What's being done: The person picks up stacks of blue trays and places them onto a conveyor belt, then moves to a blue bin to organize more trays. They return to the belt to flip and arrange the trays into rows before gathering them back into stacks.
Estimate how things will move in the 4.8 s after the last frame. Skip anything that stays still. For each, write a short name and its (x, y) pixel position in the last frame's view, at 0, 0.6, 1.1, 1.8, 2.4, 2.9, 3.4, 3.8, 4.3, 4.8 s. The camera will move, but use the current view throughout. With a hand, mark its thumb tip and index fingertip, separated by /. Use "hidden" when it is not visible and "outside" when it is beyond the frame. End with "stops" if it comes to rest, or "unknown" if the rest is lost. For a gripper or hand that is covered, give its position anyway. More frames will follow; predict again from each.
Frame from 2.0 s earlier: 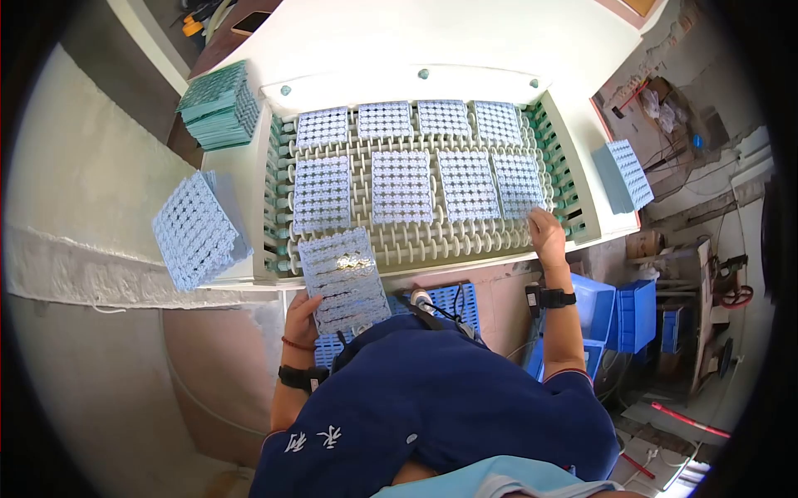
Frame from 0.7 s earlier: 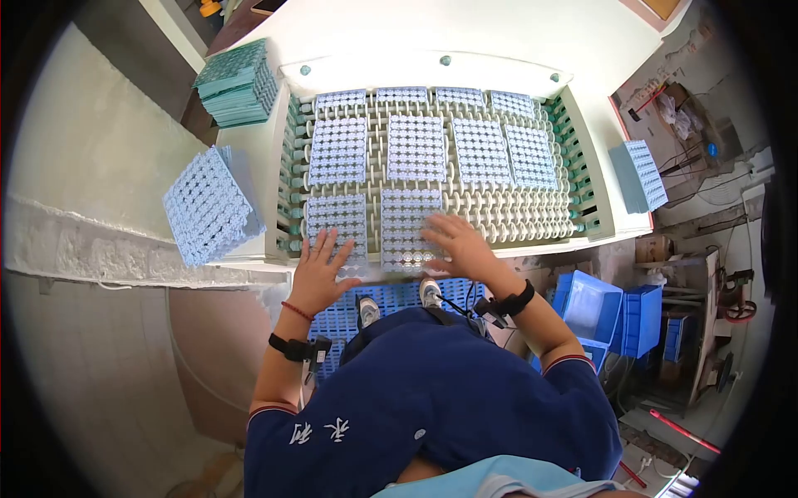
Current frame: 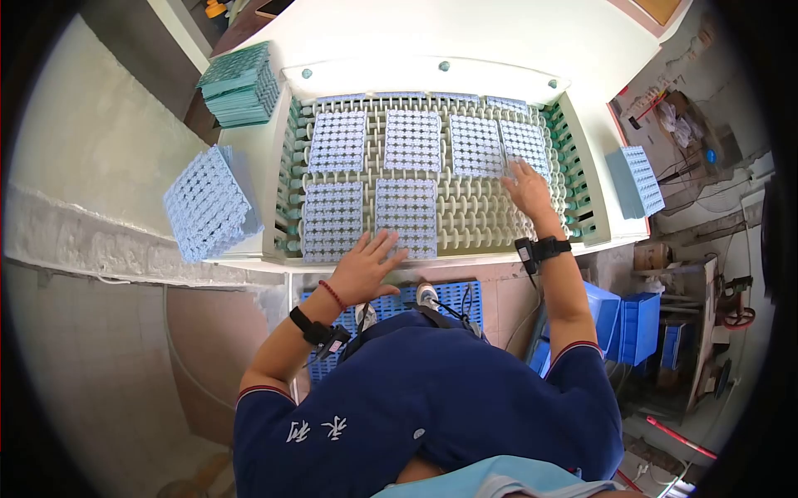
blue perforated tray: (525, 147) (513, 124) stops
blue perforated tray: (405, 218) (400, 138) stops
blue perforated tray: hidden hidden hidden hidden (449, 196) (463, 175) (463, 175) (463, 154) (463, 124) (463, 124)
blue perforated tray: (207, 204) (207, 204) (210, 198) (377, 223) (485, 179) (536, 178) (523, 151) stops
blue perforated tray: hidden hidden hidden hidden (387, 279) (370, 280) (358, 228) (337, 233) (337, 221) (344, 156)
left hand: (398, 292)/(405, 251) (298, 259)/(254, 231) (238, 262)/(195, 251) (348, 249)/(366, 238) (359, 254)/(368, 248) (325, 276)/(333, 267) (340, 264)/(348, 251) (320, 266)/(310, 251) (333, 267)/(341, 243) (175, 250)/(159, 249)
right hand: (503, 180)/(512, 164) (424, 206)/(427, 189) (233, 188)/(248, 190) (414, 237)/(411, 240) (505, 197)/(503, 205) (558, 196)/(554, 199) (436, 225)/(434, 208) (453, 193)/(456, 170) (374, 217)/(375, 198) (239, 204)/(258, 195)

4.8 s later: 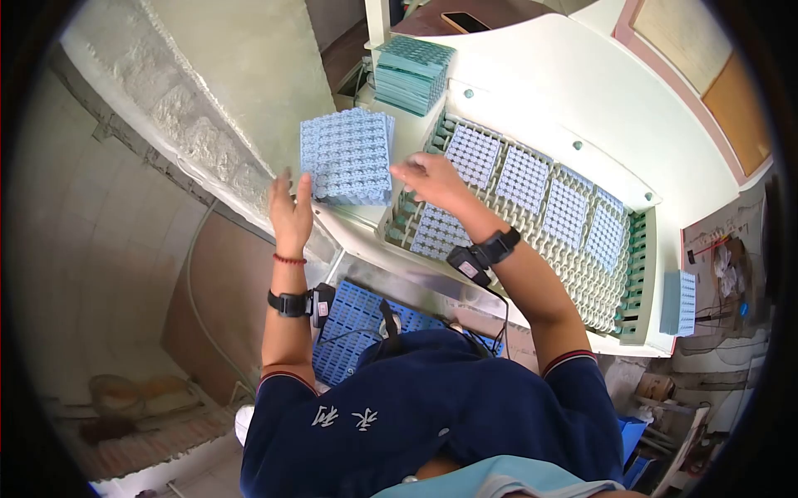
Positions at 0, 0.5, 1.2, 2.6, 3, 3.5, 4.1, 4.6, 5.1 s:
blue perforated tray: hidden hidden hidden hidden (622, 277) (628, 283) (623, 242) (626, 213) (626, 213)
stack of blue trays: (345, 154) (388, 164) (475, 254) (458, 254) (457, 254) (439, 252) (442, 262) (452, 262) (437, 261)
left hand: (302, 177)/(280, 166) (364, 214)/(350, 178) (452, 255)/(467, 236) (449, 259)/(453, 241) (456, 258)/(460, 242) (434, 259)/(435, 244) (424, 271)/(435, 253) (431, 268)/(438, 251) (413, 260)/(427, 246)
right hand: (392, 171)/(404, 173) (432, 182)/(427, 186) (516, 278)/(511, 281) (551, 271)/(552, 268) (583, 276)/(577, 276) (590, 296)/(604, 289) (585, 250)/(596, 236) (535, 250)/(537, 243) (530, 263)/(526, 268)

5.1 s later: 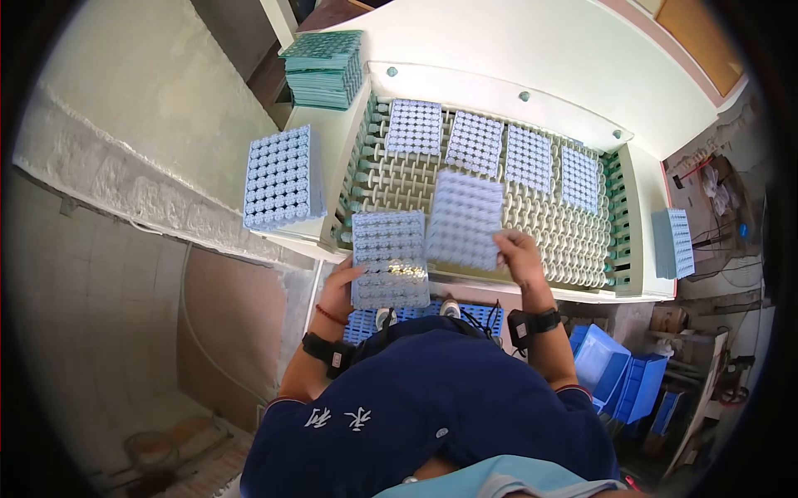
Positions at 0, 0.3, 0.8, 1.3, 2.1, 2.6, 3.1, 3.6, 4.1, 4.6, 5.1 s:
stack of blue trays: (390, 259) (376, 270) (381, 266) (408, 248) (398, 259) (393, 264) (400, 257) (400, 233) (403, 219) (406, 212) (409, 200)
blue perforated tray: (465, 219) (441, 207) (424, 129) stops
blue perforated tray: hidden hidden (467, 212) (480, 132) stops
blue perforated tray: hidden hidden hidden (486, 226) (551, 204) (546, 196) (540, 161) stops
blue perforated tray: hidden hidden hidden hidden hidden hidden hidden hidden (479, 234) (482, 223) (482, 216)
blue perforated tray: hidden hidden hidden hidden hidden hidden hidden (461, 243) (537, 246) (544, 237) (546, 226)
left hand: (361, 267)/(375, 247) (344, 280)/(359, 259) (355, 276)/(362, 258) (395, 254)/(402, 237) (375, 270)/(380, 250) (359, 276)/(370, 256) (370, 268)/(377, 250) (390, 243)/(393, 227) (407, 257)/(406, 225) (459, 263)/(479, 245) (436, 244)/(446, 215)
right hand: (492, 238)/(490, 245) (467, 223)/(464, 229) (492, 227)/(492, 229) (500, 245)/(496, 247) (535, 238)/(543, 224) (524, 230)/(532, 212) (525, 223)/(536, 210) (487, 256)/(486, 259) (539, 273)/(551, 260) (526, 274)/(536, 253) (516, 264)/(524, 242)

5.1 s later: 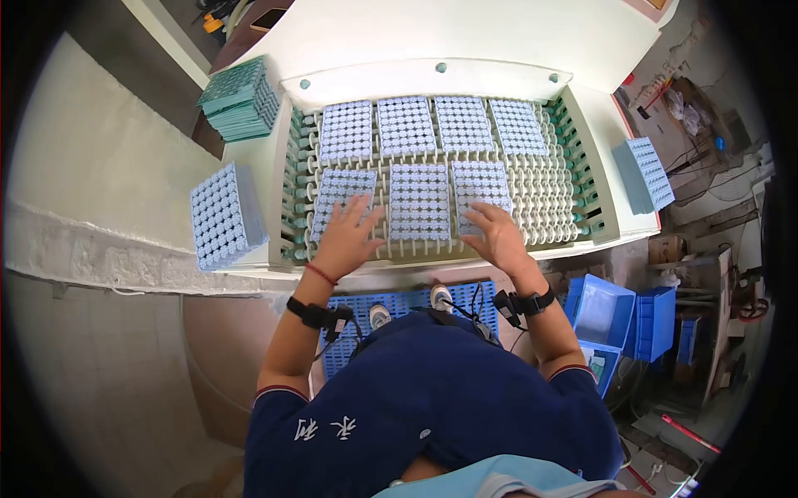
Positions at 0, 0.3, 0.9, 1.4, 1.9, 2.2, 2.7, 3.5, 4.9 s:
stack of blue trays: (343, 204) (343, 200) (337, 167) stops
blue perforated tray: (419, 200) (416, 193) (406, 160) stops
blue perforated tray: (481, 194) (464, 179) stops
stack of blue trays: (218, 217) (218, 217) (218, 217) (228, 211) (326, 226) (368, 233) (366, 247) (362, 261) (336, 277)
blue perforated tray: hidden hidden hidden hidden hidden hidden (503, 162) (501, 134) (501, 134)
left hand: (379, 241)/(382, 209) (354, 240)/(347, 212) (309, 258)/(281, 226) (245, 273)/(205, 266) (279, 298)/(302, 265) (347, 255)/(356, 232) (338, 269)/(350, 244) (340, 286)/(340, 264) (314, 294)/(321, 271)
right hand: (467, 239)/(469, 215) (417, 246)/(412, 221) (392, 241)/(392, 219) (238, 218)/(253, 219) (363, 231)/(361, 234) (405, 243)/(404, 246) (530, 188)/(525, 192) (405, 265)/(409, 269) (442, 210)/(445, 220)

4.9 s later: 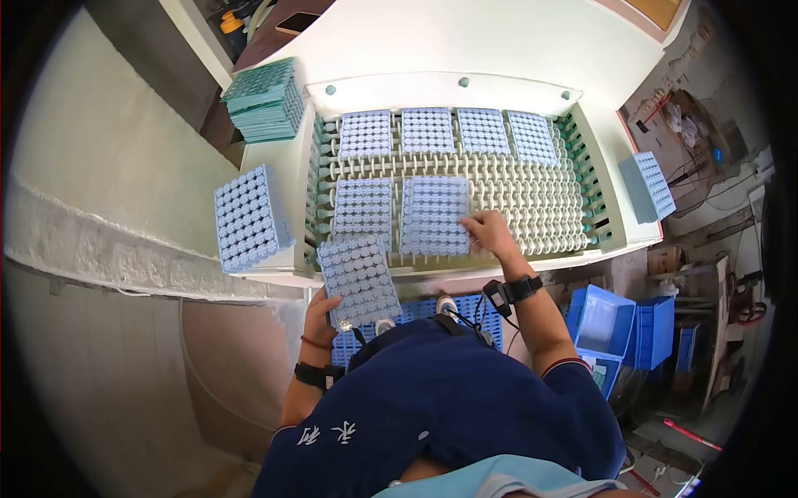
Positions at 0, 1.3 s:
stack of blue trays: (359, 283) (386, 264)
blue perforated tray: (435, 215) (434, 173)
left hand: (339, 298)/(346, 276) (374, 277)/(374, 257)
right hand: (464, 219)/(466, 229) (467, 238)/(465, 242)

